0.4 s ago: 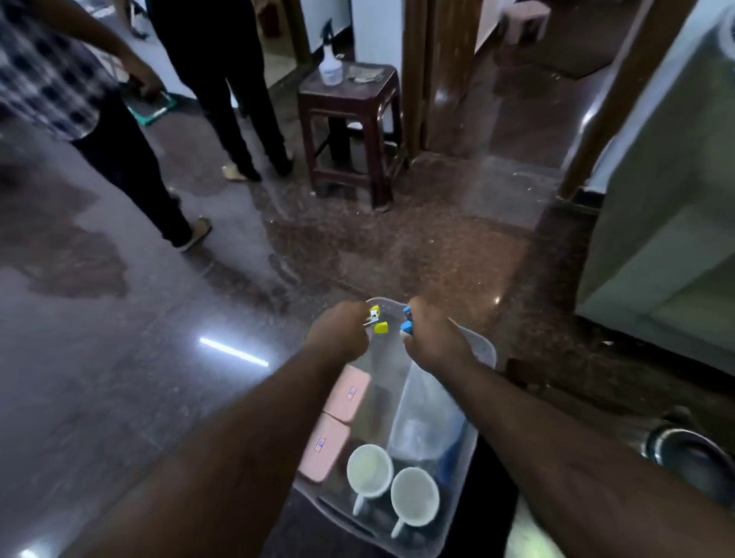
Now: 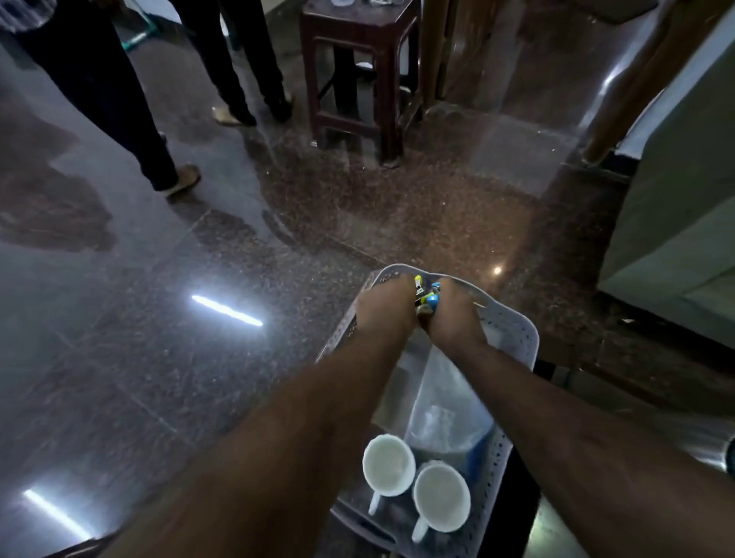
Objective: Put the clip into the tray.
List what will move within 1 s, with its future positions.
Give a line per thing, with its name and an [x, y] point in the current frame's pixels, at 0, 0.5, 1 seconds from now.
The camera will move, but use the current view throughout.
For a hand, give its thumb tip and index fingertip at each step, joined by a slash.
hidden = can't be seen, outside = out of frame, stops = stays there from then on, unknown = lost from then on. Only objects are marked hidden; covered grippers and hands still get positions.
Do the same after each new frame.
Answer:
blue clips: [434, 295] [443, 318] [429, 330]
left hand: [410, 298]/[410, 290] [414, 301]/[411, 306] [413, 328]/[405, 306]
right hand: [421, 310]/[428, 294] [431, 334]/[450, 319] [426, 328]/[447, 316]

